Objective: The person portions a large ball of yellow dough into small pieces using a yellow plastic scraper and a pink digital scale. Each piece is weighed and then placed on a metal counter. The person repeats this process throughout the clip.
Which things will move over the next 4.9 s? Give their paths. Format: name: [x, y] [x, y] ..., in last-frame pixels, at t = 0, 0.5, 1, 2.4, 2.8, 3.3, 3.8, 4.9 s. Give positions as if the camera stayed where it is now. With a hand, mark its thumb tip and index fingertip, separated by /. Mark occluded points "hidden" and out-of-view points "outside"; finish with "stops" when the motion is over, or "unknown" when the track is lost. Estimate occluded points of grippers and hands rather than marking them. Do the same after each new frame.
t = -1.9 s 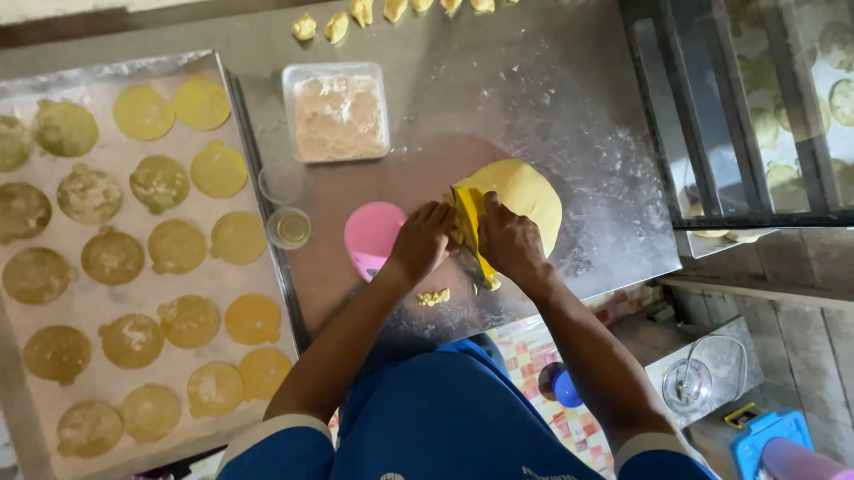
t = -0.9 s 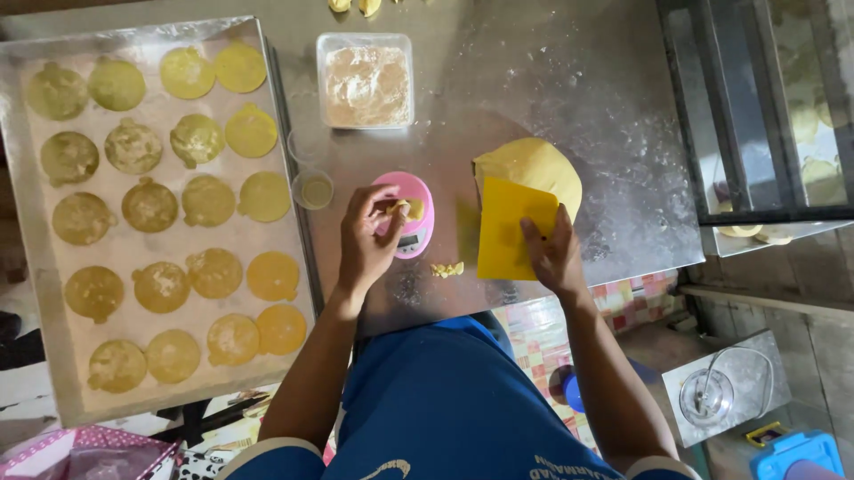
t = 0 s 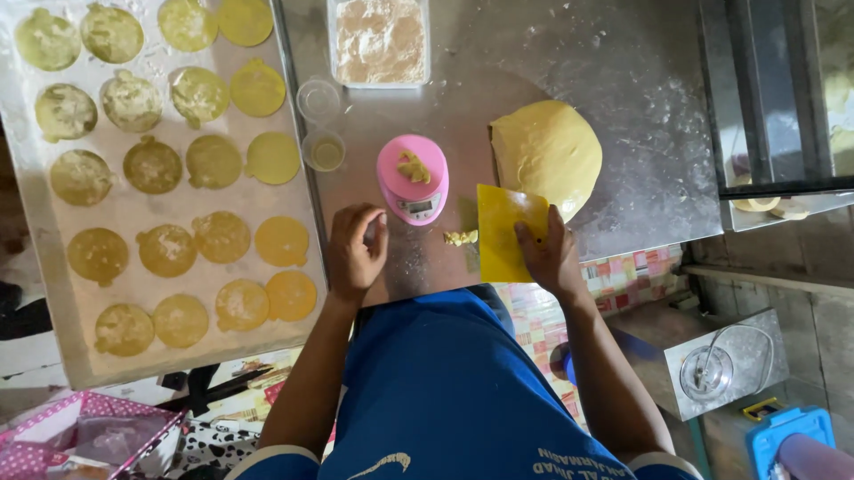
yellow plastic scraper: [510, 233] [485, 235] [527, 227] [507, 120] [514, 107] [531, 192] [544, 224] [474, 255]
small yellow dough piece: [414, 167] [413, 168] outside outside stops
small yellow dough piece: hidden hidden hidden hidden [476, 108] [417, 151] [416, 162] [416, 162]
left hand: [380, 219]/[384, 212] [420, 191]/[404, 160] outside [482, 126]/[493, 111] [477, 121]/[486, 87] [446, 186]/[434, 156] [391, 206]/[390, 199] [443, 227]/[444, 218]
right hand: [511, 228]/[540, 210] [484, 230]/[511, 201] [539, 222]/[558, 216] [507, 117]/[532, 83] [517, 107]/[555, 78] [538, 197]/[580, 174] [548, 223]/[590, 204] [478, 255]/[498, 220]

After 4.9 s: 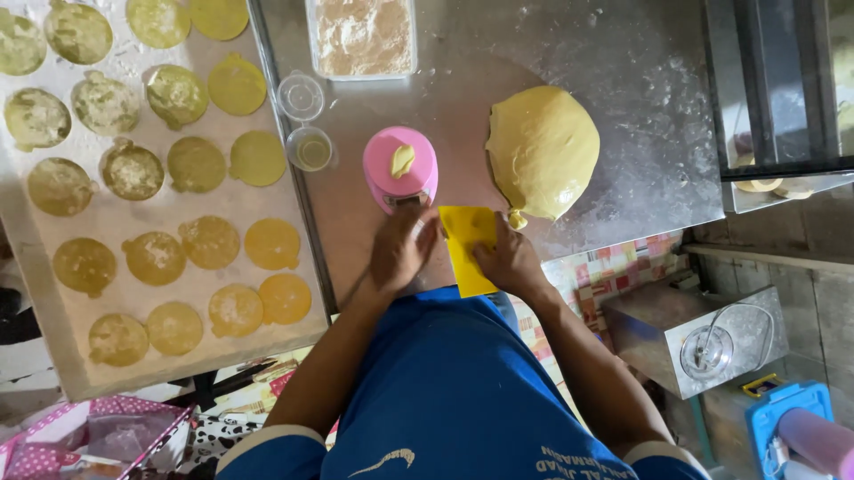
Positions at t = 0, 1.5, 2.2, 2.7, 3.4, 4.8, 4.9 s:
yellow plastic scraper: [470, 248] [471, 247] [510, 217] [684, 160] [718, 156] [530, 119] [548, 142]
small yellow dough piece: [403, 160] [403, 160] [422, 139] outside outside hidden hidden
left hand: [437, 221]/[437, 212] [449, 230]/[446, 230] [415, 149]/[416, 134] outside outside [503, 199]/[505, 191] [507, 207]/[507, 181]
right hand: [474, 248]/[494, 212] [482, 246]/[482, 247] [516, 218]/[548, 185] [696, 157]/[707, 152] [739, 147]/[728, 148] [541, 127]/[553, 96] [558, 149]/[577, 116]

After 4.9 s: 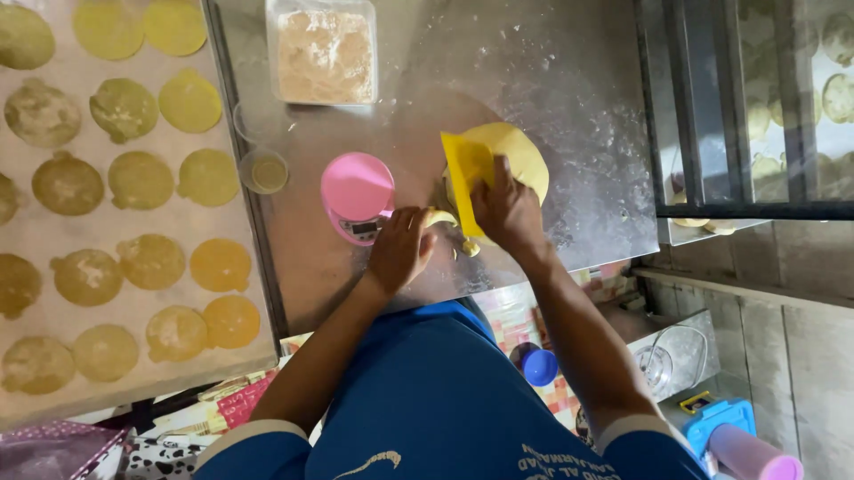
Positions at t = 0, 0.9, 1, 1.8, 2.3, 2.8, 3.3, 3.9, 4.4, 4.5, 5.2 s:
yellow plastic scraper: [467, 180] [489, 245] [494, 246] [446, 271] [422, 269] [463, 281] [446, 278] [427, 276] [463, 278] [467, 271] [612, 229]
small yellow dough piece: [439, 219] [370, 186] [370, 186] [370, 183] [370, 183] [370, 183] [370, 183] [370, 183] [378, 188] [381, 185] outside
left hand: [433, 239]/[432, 214] [392, 214]/[372, 196] [386, 216]/[367, 200] [413, 262]/[412, 255] [411, 264]/[409, 258] [388, 240]/[385, 216] [410, 260]/[409, 257] [410, 259]/[407, 258] [375, 205]/[378, 198] [372, 193]/[377, 185] outside
right hand: [477, 187]/[493, 159] [489, 242]/[523, 221] [500, 242]/[531, 223] [451, 270]/[473, 245] [423, 267]/[437, 239] [462, 279]/[488, 252] [447, 279]/[471, 249] [433, 278]/[449, 249] [467, 276]/[489, 248] [470, 271]/[492, 244] [626, 230]/[642, 218]

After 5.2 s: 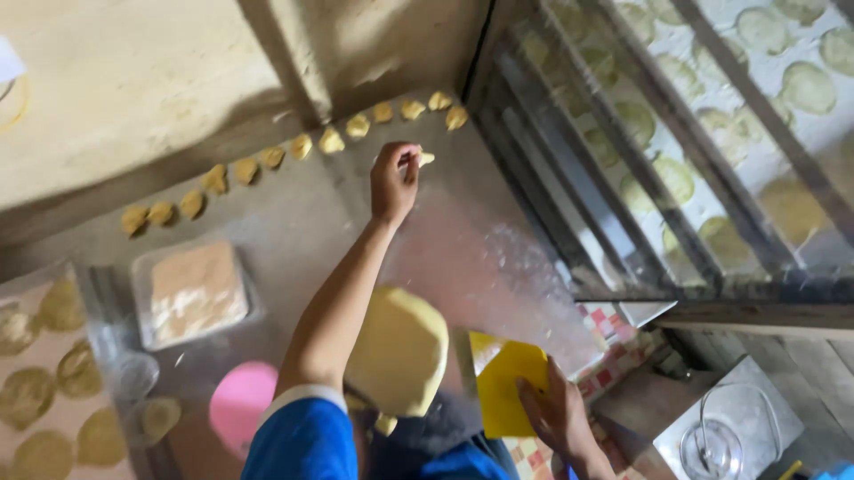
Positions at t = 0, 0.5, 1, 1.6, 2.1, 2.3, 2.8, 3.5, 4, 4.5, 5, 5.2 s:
yellow plastic scraper: [510, 385] [520, 350] [359, 393] [311, 381] [328, 348] [337, 403] [329, 392] outside outside outside [400, 474] [420, 468]
small yellow dough piece: [422, 159] [429, 130] stops
small yellow dough piece: hidden hidden hidden hidden [326, 395] [324, 393] [293, 419] [227, 439] stops
left hand: [415, 153]/[416, 150] [423, 150]/[418, 118] [288, 405]/[283, 396] [328, 420]/[315, 407] [310, 420]/[308, 407] [325, 421]/[310, 404] [290, 438]/[283, 434] outside outside outside [244, 465]/[226, 453] outside/[309, 469]
right hand: [522, 385]/[540, 358] [531, 345]/[541, 341] [367, 396]/[373, 363] [329, 392]/[320, 363] [336, 341]/[345, 316] [346, 385]/[337, 382] [334, 380]/[334, 357] outside/[384, 462] outside/[370, 453] outside/[377, 447] [397, 470]/[420, 437] [420, 465]/[441, 434]

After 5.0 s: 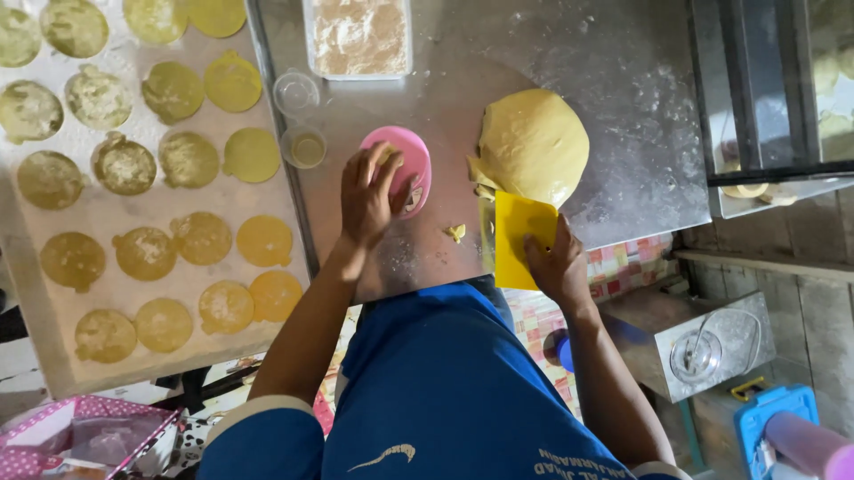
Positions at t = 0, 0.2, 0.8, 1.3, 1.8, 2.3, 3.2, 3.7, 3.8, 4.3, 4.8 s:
yellow plastic scraper: [524, 241] [538, 245] [467, 249] [492, 251] [496, 249] [480, 252] [510, 209] [661, 205] [675, 218] [678, 204] [651, 157]
small yellow dough piece: [386, 155] [386, 155] [386, 155] [399, 156] [393, 153] [393, 153] [423, 122] outside outside outside outside
left hand: [414, 173]/[401, 157] [444, 229]/[447, 212] [451, 236]/[447, 233] [400, 172]/[394, 153] [451, 237]/[454, 226] [454, 234]/[450, 232] [425, 120]/[432, 111] outside outside outside [624, 11]/outside
right hand: [522, 237]/[557, 214] [537, 244]/[573, 219] [473, 251]/[484, 222] [492, 248]/[519, 218] [501, 250]/[505, 240] [494, 253]/[490, 248] [522, 209]/[546, 180] [674, 201]/[679, 198] [691, 214]/[693, 212] [695, 197]/[692, 198] [666, 151]/[659, 148]

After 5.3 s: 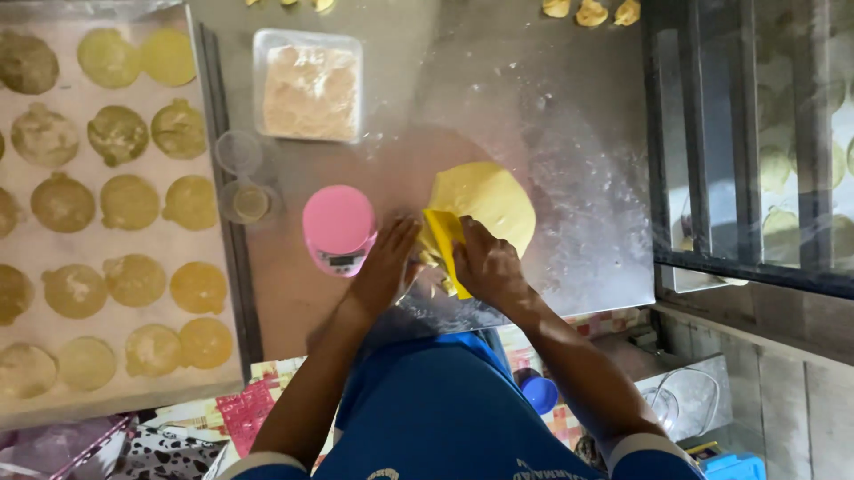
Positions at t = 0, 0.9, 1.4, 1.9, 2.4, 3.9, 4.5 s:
yellow plastic scraper: [446, 248] [477, 254] [438, 285] [352, 258] [303, 220] [424, 318] [412, 303]
small yellow dough piece: [427, 251] [346, 243] [333, 242] [323, 243] [303, 249] [341, 234] [341, 234]
left hand: [418, 263]/[419, 228] [339, 244]/[341, 236] [288, 259]/[285, 245] [335, 253]/[321, 237] [316, 248]/[310, 248] [393, 316]/[386, 303] [396, 304]/[393, 302]
right hand: [457, 247]/[461, 219] [482, 250]/[517, 232] [432, 281]/[463, 261] [360, 260]/[365, 234] [325, 235]/[317, 205] [430, 319]/[444, 291] [423, 305]/[437, 277]

